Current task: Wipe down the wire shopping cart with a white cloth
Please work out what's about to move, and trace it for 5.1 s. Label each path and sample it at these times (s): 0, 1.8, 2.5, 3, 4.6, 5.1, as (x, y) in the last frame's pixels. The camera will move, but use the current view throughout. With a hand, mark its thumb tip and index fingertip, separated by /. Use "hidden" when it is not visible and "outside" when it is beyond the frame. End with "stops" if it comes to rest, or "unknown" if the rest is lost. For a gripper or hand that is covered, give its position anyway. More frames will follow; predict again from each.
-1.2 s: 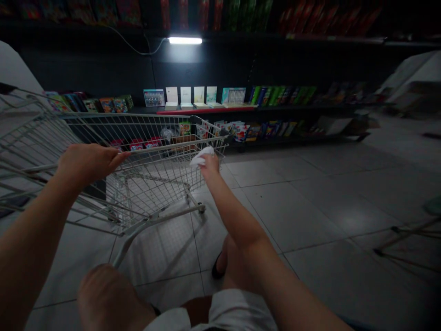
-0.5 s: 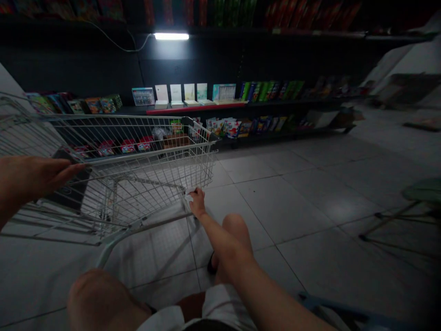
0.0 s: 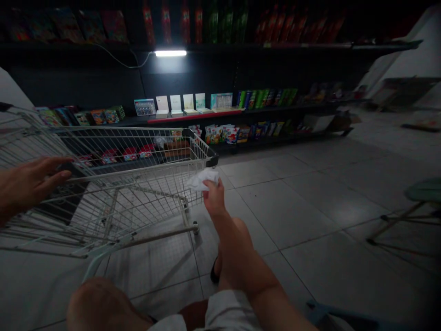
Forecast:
wire shopping cart: (103, 188) (86, 186) (97, 182) (99, 180) (100, 177) (102, 177)
white cloth: (203, 179) (183, 155) (177, 239) (183, 236) (146, 211) (169, 189)
left hand: (63, 168)/(66, 161) (131, 189)/(121, 191) (164, 202)/(149, 209) (172, 202)/(156, 204) (125, 220)/(111, 230) unknown
right hand: (208, 183)/(207, 176) (187, 162)/(179, 154) (179, 240)/(174, 237) (185, 231)/(182, 227) (151, 217)/(146, 211) (169, 194)/(167, 185)

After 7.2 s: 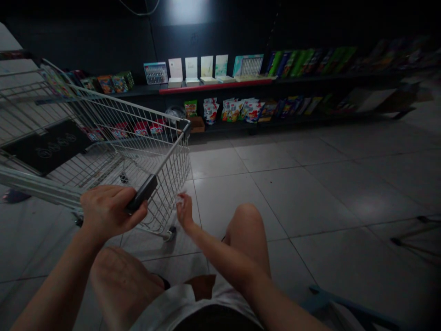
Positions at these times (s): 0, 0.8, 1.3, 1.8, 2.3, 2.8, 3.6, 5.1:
wire shopping cart: (103, 154) (85, 164) (85, 159) (91, 160) (70, 164) (87, 161) (122, 152) (136, 146)
white cloth: (179, 200) (142, 172) (175, 130) (172, 143) (135, 173) (137, 179) (156, 181) (173, 163)
left hand: (144, 200)/(127, 209) (142, 203)/(125, 212) (157, 193)/(138, 205) (116, 217)/(103, 224) (121, 202)/(105, 188) (133, 193)/(117, 191) (145, 195)/(133, 186) (176, 204)/(158, 192)
right hand: (177, 207)/(176, 199) (163, 166)/(151, 171) (180, 126)/(178, 130) (179, 139)/(172, 142) (140, 178)/(139, 181) (129, 174)/(127, 176) (169, 190)/(157, 187) (162, 173)/(180, 151)

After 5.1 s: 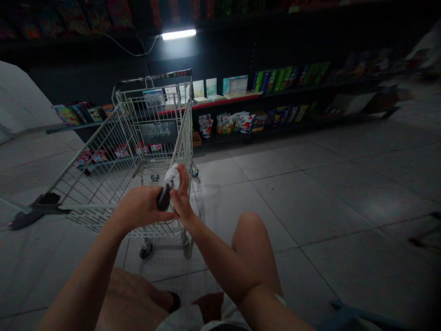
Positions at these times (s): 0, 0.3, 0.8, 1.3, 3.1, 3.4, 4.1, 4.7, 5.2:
wire shopping cart: (139, 165) (141, 164) (138, 163) (136, 163) (138, 169) (136, 169) (135, 169) (125, 175) (119, 183)
white cloth: (172, 177) (178, 162) (172, 156) (181, 132) (182, 191) (182, 198) (182, 218) (161, 148) (128, 199)
left hand: (176, 215)/(159, 205) (177, 216)/(157, 205) (176, 217)/(155, 208) (175, 219)/(154, 212) (165, 217)/(148, 217) (165, 216)/(148, 218) (161, 220)/(145, 222) (156, 225)/(140, 228) (135, 241)/(121, 250)
right hand: (163, 187)/(178, 167) (176, 159)/(180, 153) (167, 157)/(168, 153) (180, 133)/(185, 128) (184, 190)/(182, 186) unknown

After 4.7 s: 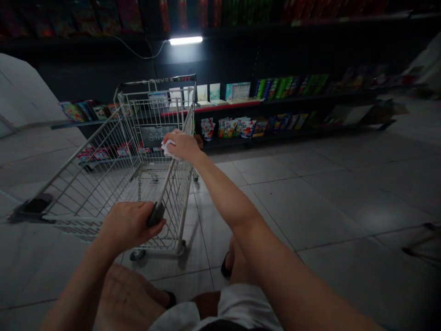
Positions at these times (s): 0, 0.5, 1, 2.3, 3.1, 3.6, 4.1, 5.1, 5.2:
wire shopping cart: (134, 170) (130, 178) hidden (130, 170) (125, 171) (123, 171) (123, 174) (148, 173) (150, 173)
white cloth: (168, 147) (137, 193) (161, 142) (152, 228) (134, 186) (153, 160) (169, 207) (187, 154) (182, 180)
left hand: (162, 219)/(146, 221) (142, 232)/(130, 240) unknown
right hand: (167, 149)/(162, 149) (136, 201)/(137, 204) (162, 141)/(160, 138) (148, 230)/(149, 222) (128, 199)/(127, 191) (152, 171)/(150, 164) (171, 209)/(167, 204) (183, 164)/(182, 157) (181, 187)/(180, 181)

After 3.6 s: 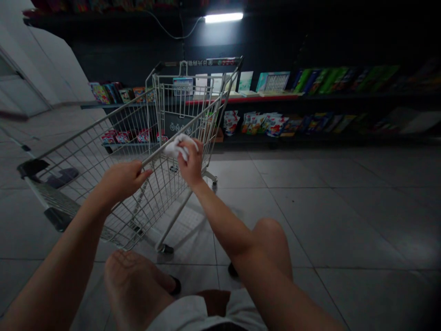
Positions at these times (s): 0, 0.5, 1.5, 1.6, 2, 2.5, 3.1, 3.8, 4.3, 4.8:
wire shopping cart: (148, 154) (149, 157) (173, 160) (175, 160) (186, 159) (186, 159) (184, 161) (183, 160) (176, 160) (167, 159)
white cloth: (179, 146) (186, 198) (216, 144) (204, 172) (210, 176) (226, 195) (230, 171) (197, 138) (323, 88) (329, 72)
right hand: (176, 158)/(175, 151) (188, 200)/(185, 194) (210, 155)/(210, 147) (203, 180)/(202, 173) (205, 185)/(204, 176) (233, 191)/(231, 187) (228, 177)/(228, 169) (204, 147)/(195, 138) (304, 109)/(309, 86) (301, 96)/(301, 76)

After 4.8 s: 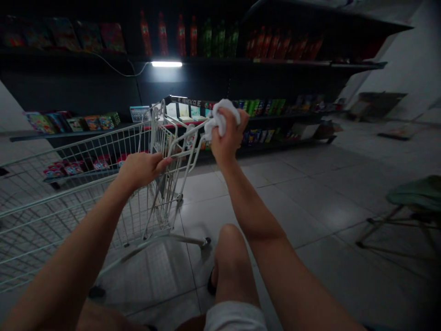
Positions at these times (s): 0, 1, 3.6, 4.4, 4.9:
wire shopping cart: (114, 191) (105, 201) (103, 197) (105, 205) (102, 214)
white cloth: (221, 118) (173, 185) hidden (193, 123) (210, 139)
left hand: (170, 160)/(157, 166) (152, 167)/(142, 173) (158, 167)/(149, 172) (151, 178)/(137, 187) (140, 198)/(123, 205)
right hand: (211, 131)/(208, 119) (168, 194)/(167, 187) unknown

